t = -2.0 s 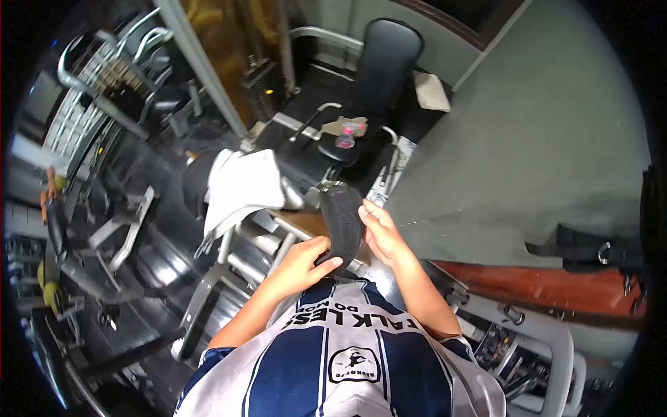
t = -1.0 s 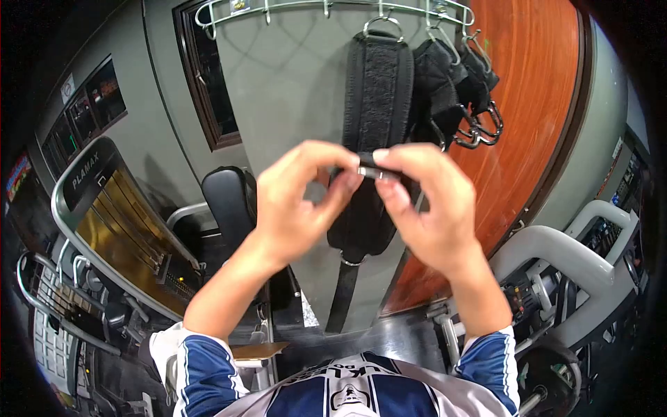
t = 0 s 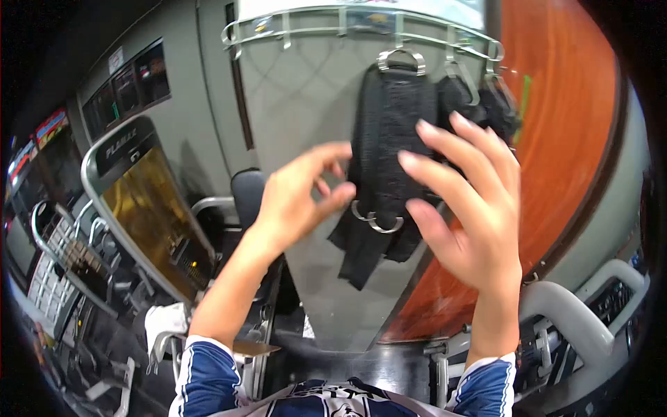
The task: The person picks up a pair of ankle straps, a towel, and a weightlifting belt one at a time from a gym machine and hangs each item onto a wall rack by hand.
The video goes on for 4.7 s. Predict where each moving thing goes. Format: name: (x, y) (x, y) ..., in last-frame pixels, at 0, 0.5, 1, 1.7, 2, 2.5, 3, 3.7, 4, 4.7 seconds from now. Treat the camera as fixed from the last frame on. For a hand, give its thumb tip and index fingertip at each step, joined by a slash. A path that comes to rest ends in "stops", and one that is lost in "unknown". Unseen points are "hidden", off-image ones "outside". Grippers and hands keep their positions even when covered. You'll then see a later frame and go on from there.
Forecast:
white towel with grey trim: (167, 323) (167, 323) (167, 323) (160, 328) (166, 321) (205, 271) (187, 303) (276, 307) (343, 240) (327, 223)
left hand: (344, 185)/(343, 148) (235, 353)/(237, 353) (143, 351)/(136, 345) (150, 361)/(146, 355) (153, 358)/(155, 358) (154, 362)/(149, 355) (153, 309)/(150, 295) (258, 230)/(284, 238) (344, 55)/(353, 82) (338, 133)/(329, 141)
right hand: (418, 197)/(414, 155) (298, 355)/(296, 353) (183, 335)/(181, 331) (143, 332)/(145, 332) (152, 303)/(150, 301) (184, 247)/(182, 240) (169, 277)/(176, 275) (280, 248)/(268, 224) (381, 198)/(377, 150) (359, 271)/(357, 234)

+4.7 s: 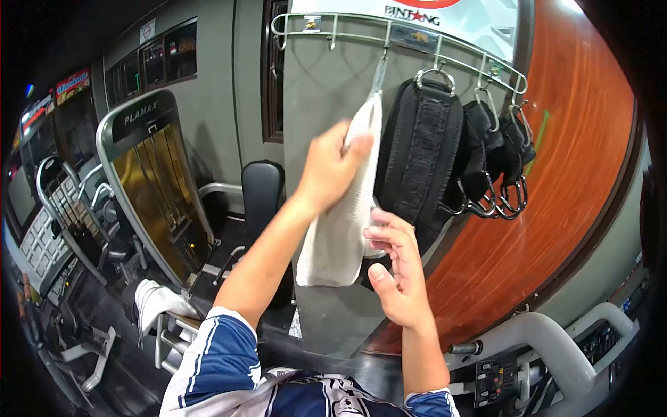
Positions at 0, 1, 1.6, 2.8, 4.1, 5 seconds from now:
white towel with grey trim: (342, 219) (280, 294) stops
white towel with grey trim: (158, 302) (158, 302) (153, 302) (179, 284) (338, 200) (326, 218)
left hand: (367, 134)/(355, 141) (189, 304)/(198, 308) (146, 330)/(156, 330) (167, 258)/(175, 244) (304, 151)/(305, 149) (310, 195)/(311, 169)
right hand: (370, 266)/(372, 230) (208, 304)/(207, 298) (144, 322)/(145, 318) (176, 261)/(183, 258) (379, 42)/(379, 36) (337, 167)/(367, 119)

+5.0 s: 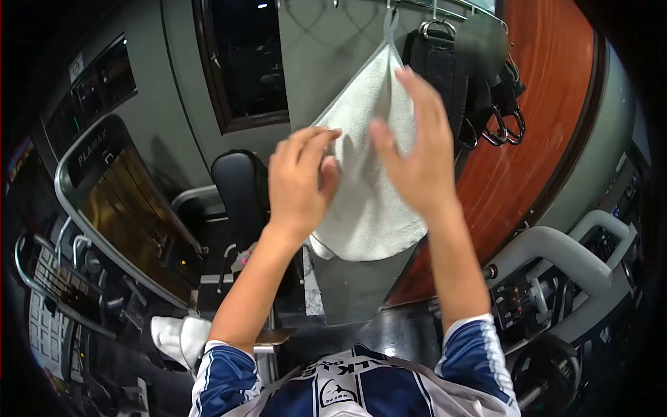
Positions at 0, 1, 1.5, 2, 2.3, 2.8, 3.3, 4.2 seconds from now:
white towel with grey trim: (367, 177) (377, 182) stops
white towel with grey trim: (179, 339) (179, 339) (179, 339) (179, 340) (202, 334) (239, 333) (322, 293) (389, 159)
left hand: (336, 159)/(333, 132) (354, 221)/(358, 213) (276, 312)/(279, 305) (206, 361)/(209, 357) (196, 357)/(187, 350) (253, 298)/(263, 280) (322, 236)/(316, 242) (360, 117)/(339, 139)
right hand: (375, 121)/(403, 69) (379, 215)/(373, 210) (293, 291)/(292, 296) (200, 330)/(198, 322) (193, 324)/(191, 317) (275, 310)/(283, 312) (387, 271)/(393, 229) outside

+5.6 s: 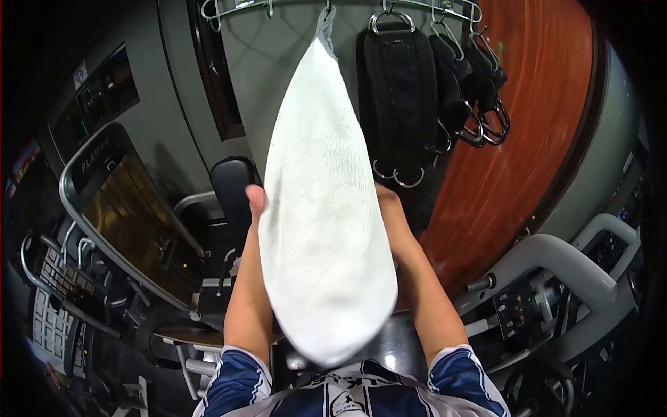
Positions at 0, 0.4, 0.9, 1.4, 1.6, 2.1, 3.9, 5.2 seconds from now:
white towel with grey trim: (325, 208) (338, 195) (298, 169) (350, 179) (353, 181) (345, 200) stops
black weightlifting belt: (158, 336) (158, 336) (158, 336) (158, 336) (158, 336) (158, 336) (83, 264) (119, 241)
left hand: (230, 188)/(296, 151) (271, 202)/(286, 186) (246, 204)/(251, 179) (335, 201)/(341, 197) (347, 243)/(347, 234) (275, 297)/(291, 293) unknown
right hand: (350, 201)/(344, 178) (427, 203)/(361, 172) (356, 212)/(361, 191) (376, 217)/(369, 220) (382, 223)/(380, 226) (308, 308)/(308, 313) (219, 311)/(221, 290) (318, 378)/(317, 375)

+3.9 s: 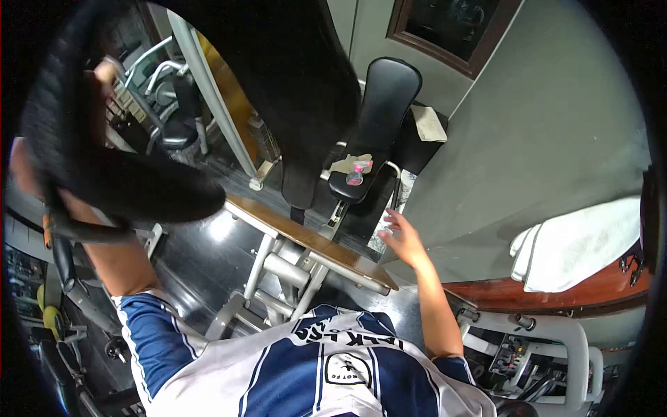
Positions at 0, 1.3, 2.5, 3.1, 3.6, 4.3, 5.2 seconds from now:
black weightlifting belt: (240, 83) (555, 193) (531, 281) (503, 290) (491, 290) (515, 299) (530, 318)
right hand: (379, 232)/(388, 208) (398, 329)/(395, 323) (434, 351)/(432, 334) (471, 324)/(469, 328) (452, 296)/(448, 295) (466, 303)/(463, 299) (476, 323)/(471, 316)

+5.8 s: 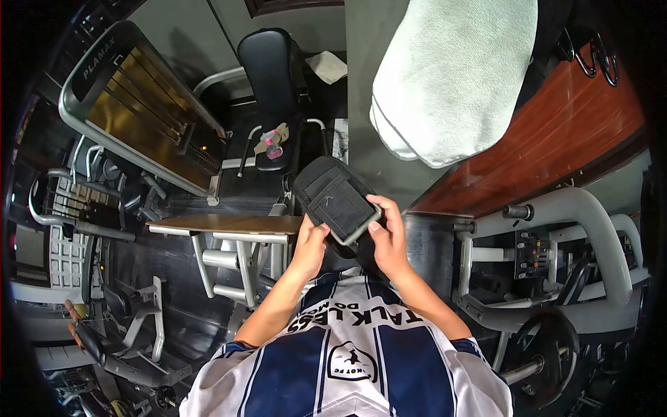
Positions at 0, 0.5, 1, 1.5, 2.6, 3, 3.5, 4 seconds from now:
black weightlifting belt: (333, 200) (315, 194) (269, 186) (272, 189) (265, 145) (284, 132) (228, 129) (195, 113)
left hand: (326, 223)/(325, 197) (322, 230)/(325, 211) (289, 182)/(301, 172) (303, 194)/(321, 174) (215, 107)/(221, 98) (215, 94)/(229, 82) (160, 127)/(169, 96) (96, 146)/(94, 125)
right hand: (363, 220)/(371, 196) (310, 168)/(325, 158) outside unknown

